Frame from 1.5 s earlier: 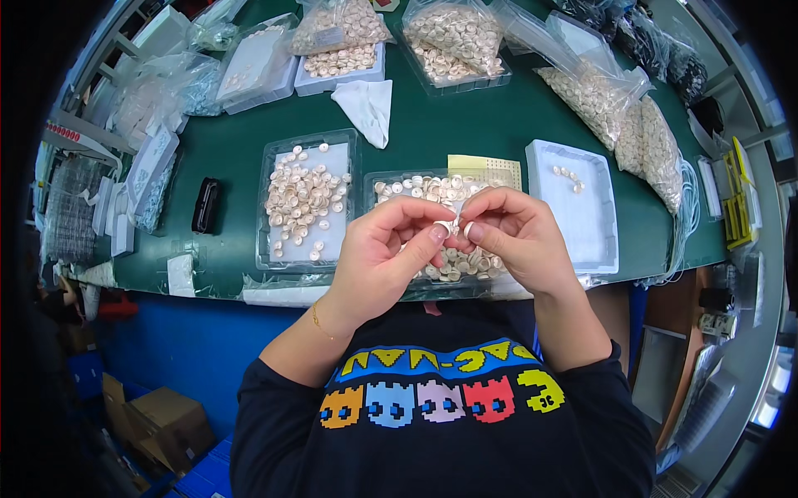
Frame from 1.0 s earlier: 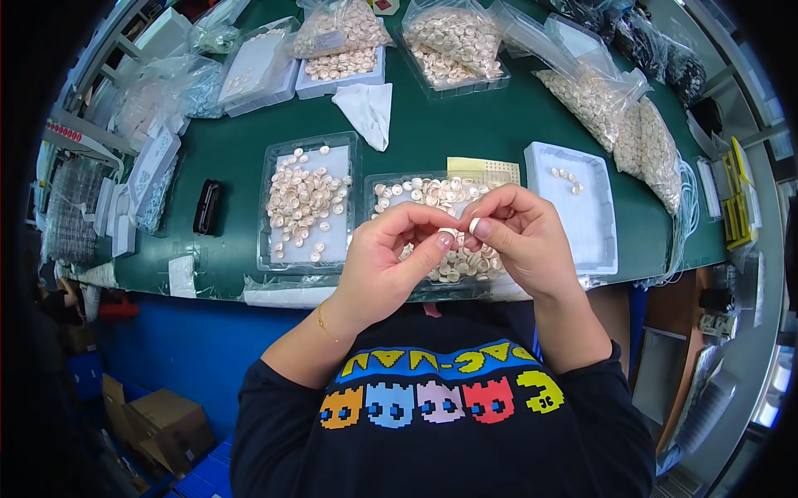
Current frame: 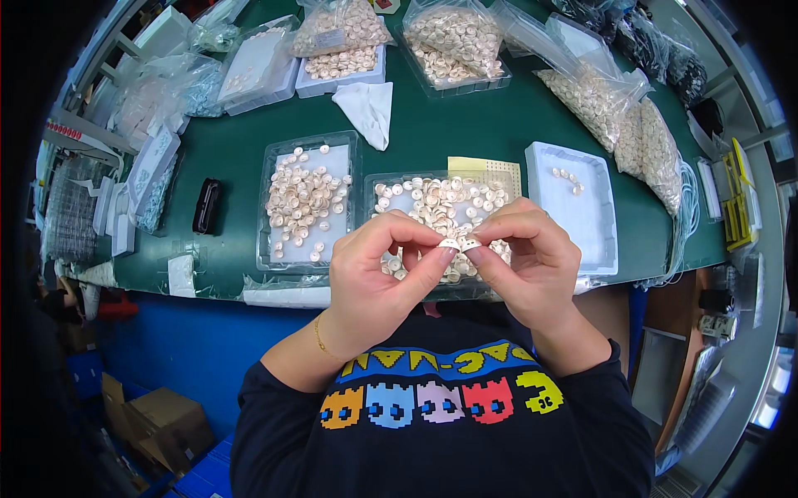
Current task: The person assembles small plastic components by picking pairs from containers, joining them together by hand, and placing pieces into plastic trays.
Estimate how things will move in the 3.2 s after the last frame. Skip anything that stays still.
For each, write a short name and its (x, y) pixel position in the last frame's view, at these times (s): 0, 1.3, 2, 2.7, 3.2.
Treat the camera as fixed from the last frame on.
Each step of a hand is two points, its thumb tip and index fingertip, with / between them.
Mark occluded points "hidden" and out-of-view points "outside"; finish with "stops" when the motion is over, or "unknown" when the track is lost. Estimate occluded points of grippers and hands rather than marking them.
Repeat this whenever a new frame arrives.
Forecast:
small white earbud cap: (449, 244) (438, 251) (433, 238) (448, 251) (447, 249)
small white earbud cap: (469, 244) (483, 256) (484, 247) (492, 247) (478, 255)
left hand: (444, 253)/(434, 242) (439, 248)/(449, 246) (432, 239)/(447, 249) (449, 251)/(459, 252) (449, 254)/(452, 238)
right hand: (472, 252)/(480, 233) (485, 255)/(474, 239) (486, 244)/(478, 234) (493, 243)/(484, 229) (477, 252)/(472, 238)

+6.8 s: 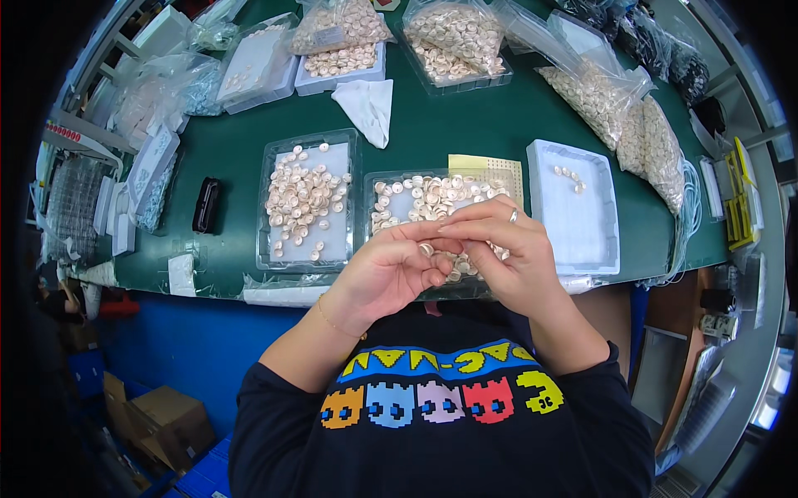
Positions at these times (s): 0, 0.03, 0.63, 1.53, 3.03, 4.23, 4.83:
left hand: (429, 257)/(455, 232) (417, 250)/(442, 224) (394, 246)/(394, 224) (371, 291)/(376, 269) (389, 283)/(384, 269) (407, 120)/(405, 116) (399, 171)/(408, 165)
right hand: (469, 240)/(456, 233) (472, 236)/(459, 228) (475, 262)/(465, 229) (456, 243)/(456, 203) (482, 202)/(483, 180) (479, 99)/(482, 95) (474, 122)/(470, 117)

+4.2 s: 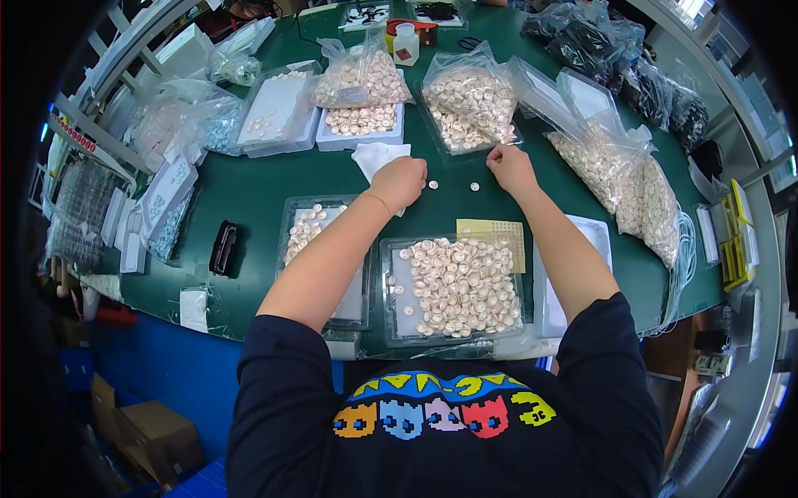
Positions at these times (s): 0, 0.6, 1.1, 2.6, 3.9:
small white earbud cap: hidden (424, 252) (455, 340) (446, 344) (441, 334)
small white earbud cap: hidden (474, 189) (479, 338) (484, 342) (481, 326)
left hand: (421, 184)/(419, 180) (417, 249)/(425, 242) (450, 349)/(454, 327) (442, 347)/(450, 336) (439, 337)/(449, 333)
right hand: (488, 164)/(492, 160) (485, 195)/(481, 189) (480, 341)/(479, 326) (482, 341)/(485, 323) (484, 324)/(470, 311)

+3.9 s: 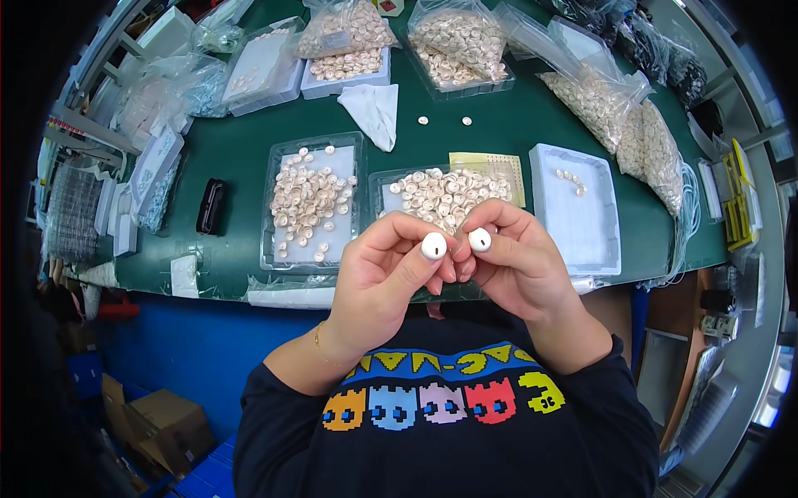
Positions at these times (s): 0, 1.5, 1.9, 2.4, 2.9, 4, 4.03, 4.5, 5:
small white earbud cap: (423, 120) hidden (434, 154) (436, 230) (448, 252) (438, 241) (438, 241) (457, 304) (430, 260)
small white earbud cap: (466, 121) hidden (477, 136) (477, 247) (480, 258) (488, 249) (488, 249) (478, 249) (482, 255)
left hand: (431, 248)/(443, 246) (426, 126)/(429, 121) (431, 157)/(440, 150) (431, 234)/(445, 227) (446, 262)/(453, 236) (436, 236)/(450, 247) (436, 236)/(450, 247) (449, 286)/(459, 280) (434, 262)/(445, 251)
right hand: (483, 238)/(466, 223) (465, 128)/(469, 126) (480, 138)/(481, 134) (482, 252)/(471, 238) (481, 269)/(484, 242) (492, 248)/(478, 228) (491, 249)/(478, 228) (479, 251)/(476, 221) (481, 254)/(479, 203)

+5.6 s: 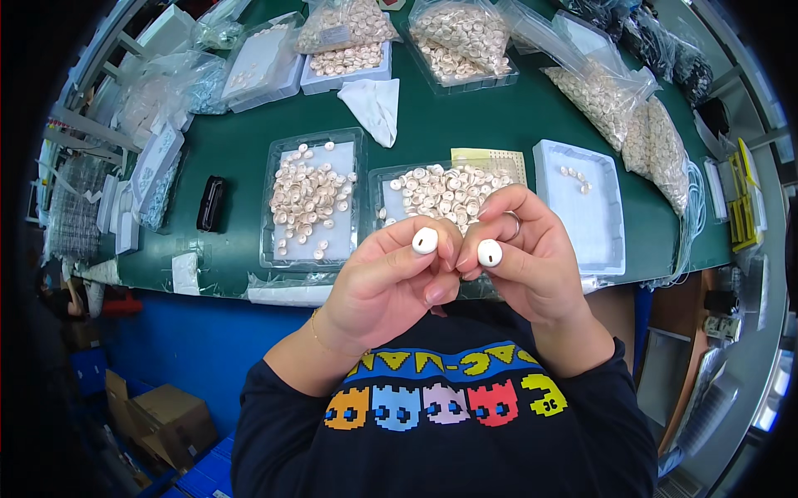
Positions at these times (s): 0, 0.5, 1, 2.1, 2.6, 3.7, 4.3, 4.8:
small white earbud cap: (425, 240) (446, 245) hidden hidden hidden hidden hidden hidden
small white earbud cap: hidden hidden hidden (423, 240) (445, 256) (433, 252) (431, 248) (402, 231)
small white earbud cap: hidden hidden hidden hidden (467, 213) (479, 250) (480, 249) hidden
left hand: (420, 242)/(444, 256) (437, 252)/(455, 242) (371, 190)/(375, 185) (420, 248)/(435, 236) (441, 267)/(435, 250) (426, 247)/(443, 249) (430, 244)/(452, 249) (394, 240)/(416, 213)
right hand: (491, 253)/(484, 213) (473, 231)/(458, 221) (463, 201)/(456, 194) (472, 201)/(468, 196) (471, 217)/(466, 208) (480, 248)/(472, 230) (483, 246)/(471, 230) (472, 209)/(457, 197)

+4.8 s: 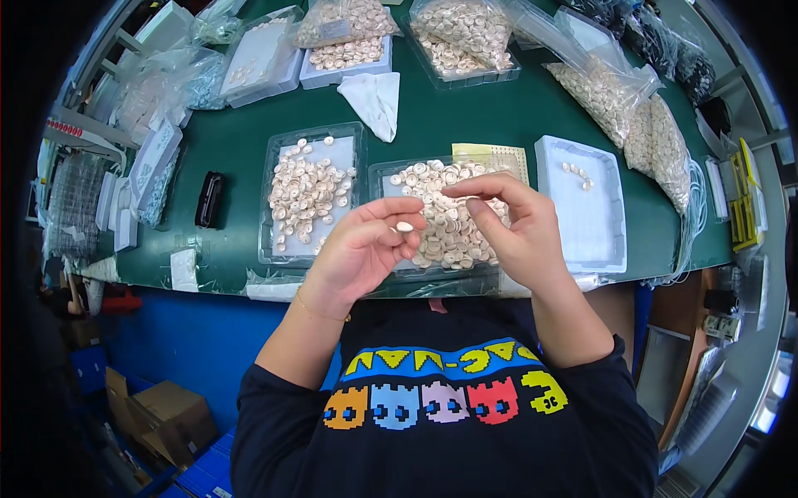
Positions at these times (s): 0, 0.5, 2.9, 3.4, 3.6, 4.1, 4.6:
small white earbud cap: hidden hidden (448, 245) (435, 240) (435, 239) (433, 230) (418, 237)
left hand: (396, 236)/(418, 209) (406, 213)/(405, 208) (446, 256)/(439, 240) (435, 238)/(452, 240) (436, 236)/(453, 241) (431, 227)/(452, 237) (411, 239)/(432, 215)
right hand: (475, 205)/(461, 193) (465, 202)/(462, 195) (481, 243)/(474, 224) (482, 237)/(475, 226) (484, 237)/(474, 226) (484, 228)/(464, 214) (479, 218)/(463, 216)

